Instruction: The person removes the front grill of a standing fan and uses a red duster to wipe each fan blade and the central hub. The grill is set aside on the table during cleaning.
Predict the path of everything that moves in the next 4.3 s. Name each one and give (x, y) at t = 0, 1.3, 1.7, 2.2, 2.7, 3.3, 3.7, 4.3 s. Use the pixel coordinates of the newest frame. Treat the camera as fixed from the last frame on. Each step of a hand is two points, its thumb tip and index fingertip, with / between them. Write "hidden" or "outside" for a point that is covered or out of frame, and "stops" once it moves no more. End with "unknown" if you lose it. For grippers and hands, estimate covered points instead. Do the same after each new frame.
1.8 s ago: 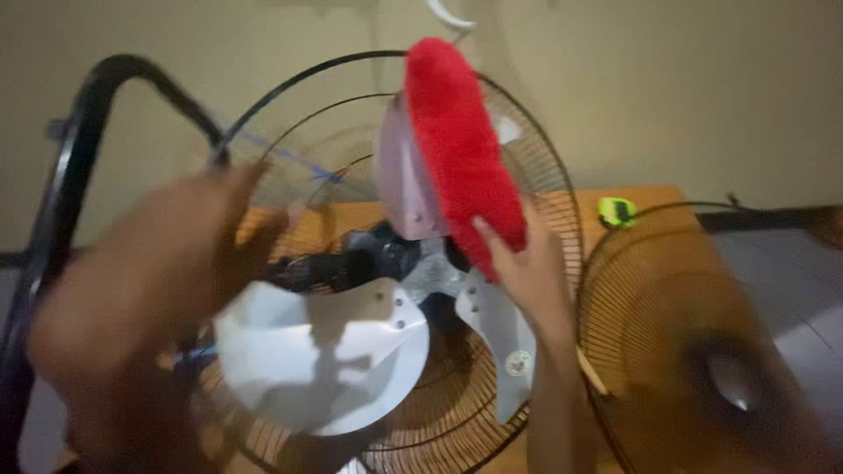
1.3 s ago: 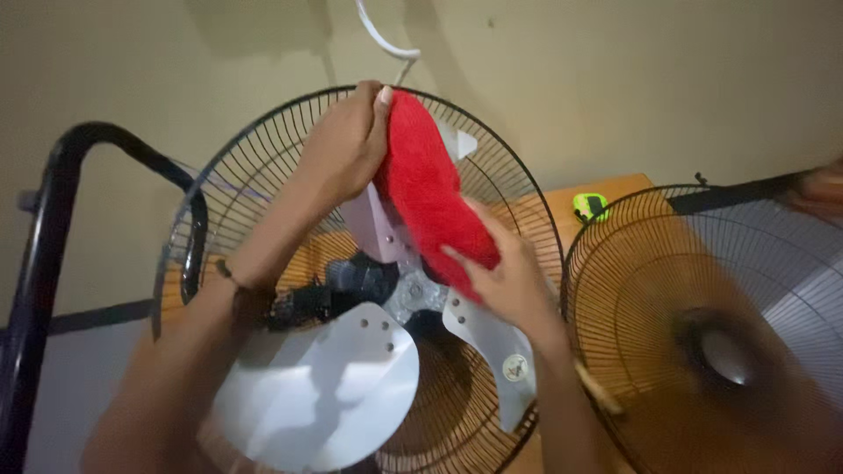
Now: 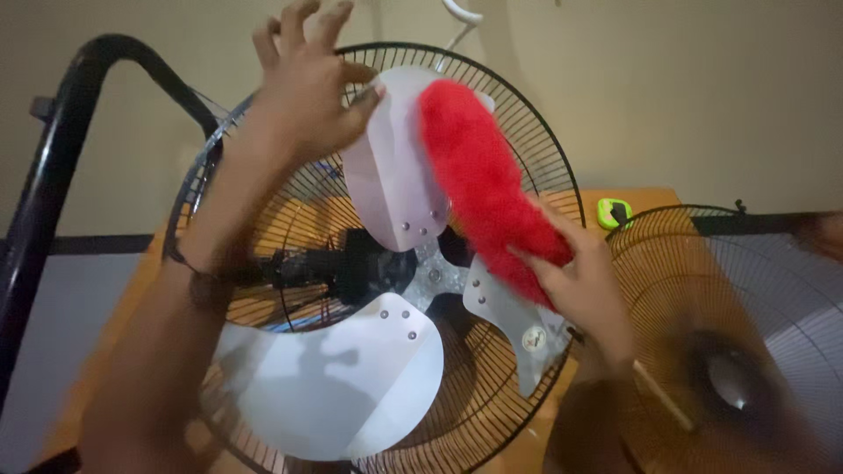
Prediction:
red fluffy duster: (498, 211) (455, 223) (465, 210) (440, 206) (447, 211) (440, 206) (438, 226) (579, 200)
left hand: (377, 95)/(367, 74) (363, 92)/(347, 80) (358, 96)/(345, 86) (353, 102)/(356, 64) (353, 100)/(348, 67) (361, 95)/(362, 68) (369, 120)/(387, 46) (372, 86)/(352, 60)
right hand: (520, 259)/(520, 198) (487, 265)/(480, 196) (492, 256)/(491, 192) (476, 260)/(475, 197) (487, 264)/(481, 194) (483, 260)/(477, 200) (484, 279)/(472, 222) (579, 242)/(603, 190)

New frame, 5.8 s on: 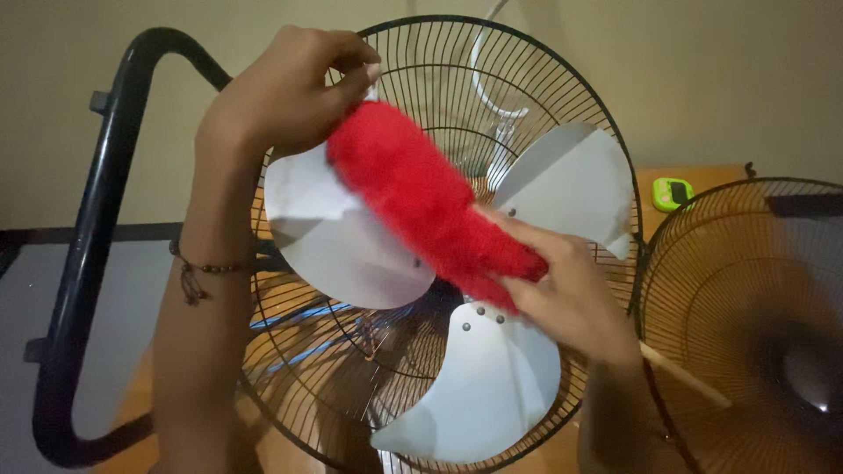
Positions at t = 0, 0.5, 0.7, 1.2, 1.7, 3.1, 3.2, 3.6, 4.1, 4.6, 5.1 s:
red fluffy duster: (445, 217) (430, 272) (436, 245) (436, 231) (564, 191) (454, 225) (457, 228) (438, 241) (446, 221) (595, 189) (547, 190)
white three-blade fan rotor: (474, 263) (461, 273) (458, 273) (458, 272) (458, 252) (454, 271) (459, 273) (459, 274) (465, 271) (469, 260) (471, 261)
left hand: (375, 68)/(373, 59) (350, 32)/(359, 49) (346, 34)/(358, 52) (362, 49)/(362, 57) (367, 80)/(355, 83) (376, 65)/(371, 54) (374, 60)/(368, 49) (367, 57)/(364, 51) (370, 59)/(364, 52) (378, 96)/(372, 88) (357, 80)/(344, 72)
right hand: (503, 283)/(480, 206) (512, 311)/(468, 246) (503, 295)/(466, 241) (491, 283)/(467, 231) (592, 263)/(604, 201) (507, 282)/(489, 214) (505, 280)/(489, 212) (502, 293)/(475, 228) (495, 284)/(469, 214) (611, 255)/(627, 199) (581, 258)/(582, 187)

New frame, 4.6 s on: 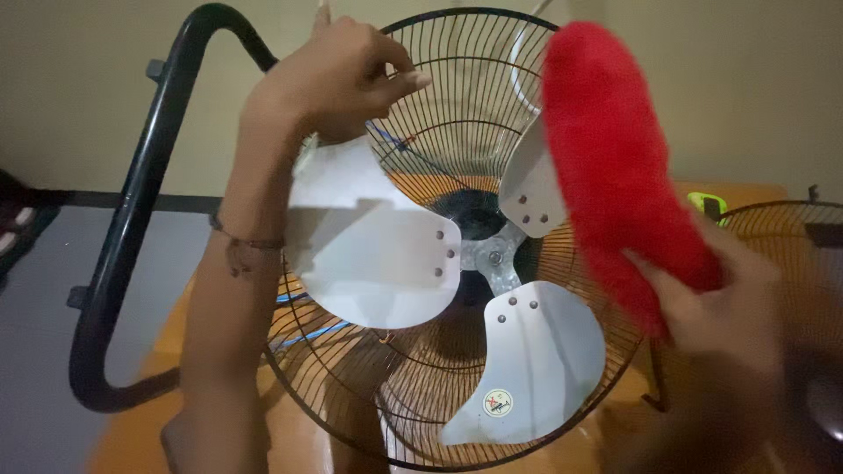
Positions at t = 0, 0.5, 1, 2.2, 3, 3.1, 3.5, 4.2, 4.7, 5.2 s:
red fluffy duster: (626, 198) (577, 195) (518, 185) (455, 218) (656, 187) (664, 189) (530, 209) (489, 184) (486, 193) (499, 179)
left hand: (420, 91)/(414, 83) (402, 74)/(389, 67) (425, 77)/(420, 71) (404, 80)/(409, 49) (418, 87)/(413, 78) (408, 82)/(401, 72) (414, 77)/(407, 71) (408, 95)/(411, 75) (394, 112)/(393, 78) (396, 116)/(395, 72)
right hand: (637, 265)/(658, 210) (606, 265)/(613, 194) (553, 253)/(554, 184) (505, 267)/(493, 209) (649, 237)/(677, 190) (655, 235)/(686, 188) (576, 276)/(570, 196) (520, 242)/(523, 180) (528, 246)/(530, 185) (530, 252)/(529, 185)

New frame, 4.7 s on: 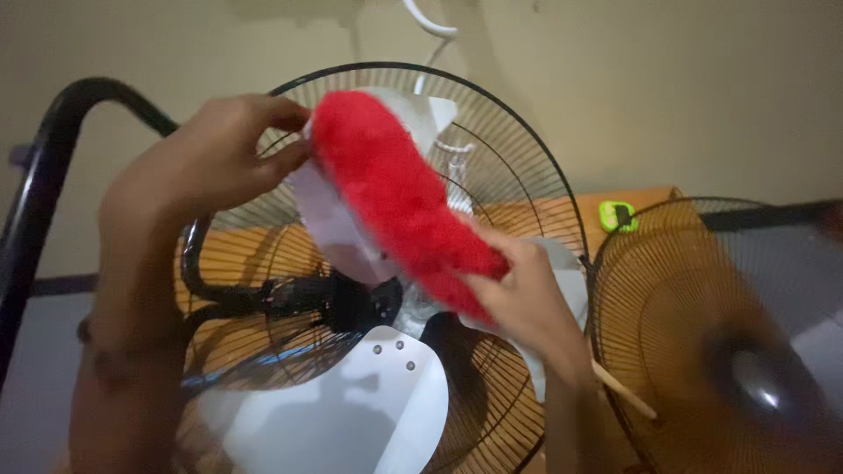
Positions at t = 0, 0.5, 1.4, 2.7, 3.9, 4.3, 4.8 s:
red fluffy duster: (411, 224) (423, 209) (500, 201) (481, 181) (458, 199) (487, 190) (508, 183)
white three-blade fan rotor: (419, 303) (424, 299) (440, 293) (434, 295) stops
left hand: (307, 154)/(304, 120) (310, 157)/(306, 114) (373, 216)/(364, 167) (388, 231)/(384, 188) (390, 230)/(381, 193) (386, 233)/(365, 197) (387, 233)/(366, 195)
right hand: (457, 272)/(452, 213) (461, 277)/(453, 211) (514, 260)/(529, 196) (489, 234)/(502, 178) (485, 254)/(486, 191) (497, 235)/(506, 190) (509, 228)/(526, 182)

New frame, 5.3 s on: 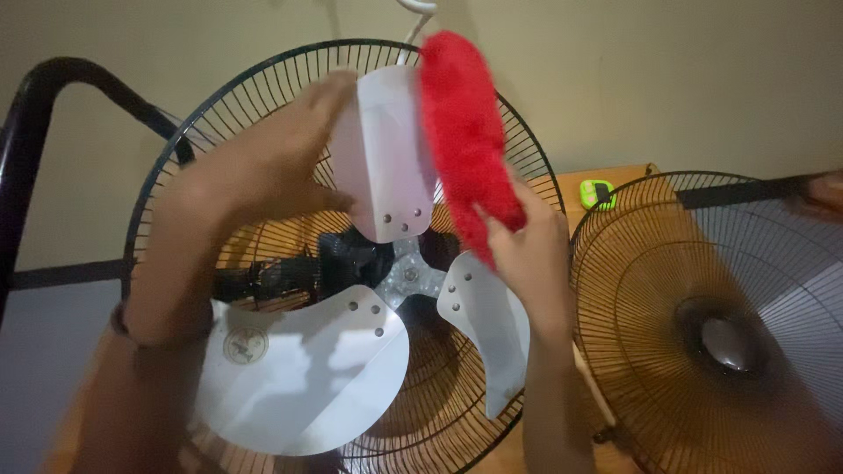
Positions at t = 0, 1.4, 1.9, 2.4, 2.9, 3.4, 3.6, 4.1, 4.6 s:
red fluffy duster: (472, 165) (425, 194) (414, 186) (459, 169) (432, 228) (555, 186) (513, 186) (440, 187) (436, 184)
left hand: (355, 215)/(356, 83) (295, 72)/(300, 37) (314, 116)/(309, 64) (315, 93)/(295, 106) (336, 141)/(322, 126) (312, 158)/(313, 153) (302, 153)/(301, 145) (345, 158)/(322, 123) (344, 161)/(325, 126)
right hand: (481, 211)/(495, 159) (458, 243)/(461, 177) (446, 234)/(447, 177) (472, 223)/(481, 168) (484, 275)/(465, 211) (565, 234)/(587, 180) (538, 247)/(546, 183) (490, 240)/(485, 182) (471, 232)/(471, 173)

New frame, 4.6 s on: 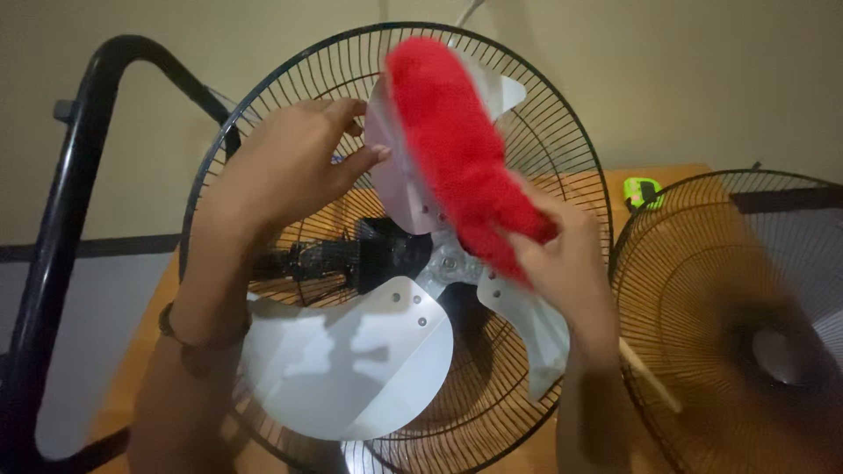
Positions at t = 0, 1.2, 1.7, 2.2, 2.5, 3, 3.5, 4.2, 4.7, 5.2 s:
red fluffy duster: (470, 178) (429, 173) (453, 162) (463, 169) (527, 162) (573, 162) (487, 162) (458, 178) (461, 167) (462, 164)
white three-blade fan rotor: (449, 262) (446, 266) (450, 259) (445, 262) (442, 264) (442, 252) (446, 246) (442, 258) (451, 254) (479, 272)
left hand: (380, 153)/(361, 118) (369, 161)/(362, 134) (367, 164)/(360, 137) (363, 165)/(357, 128) (348, 177)/(342, 102) (330, 296)/(304, 227) (386, 165)/(357, 64) (382, 112)/(364, 19) (404, 139)/(392, 73) (481, 225)/(455, 139)
right hand: (503, 227)/(506, 168) (476, 224)/(469, 179) (485, 214)/(491, 153) (496, 221)/(496, 169) (533, 206)/(549, 157) (570, 201)/(587, 164) (515, 222)/(521, 159) (493, 221)/(494, 168) (487, 207)/(492, 172) (531, 208)/(486, 167)

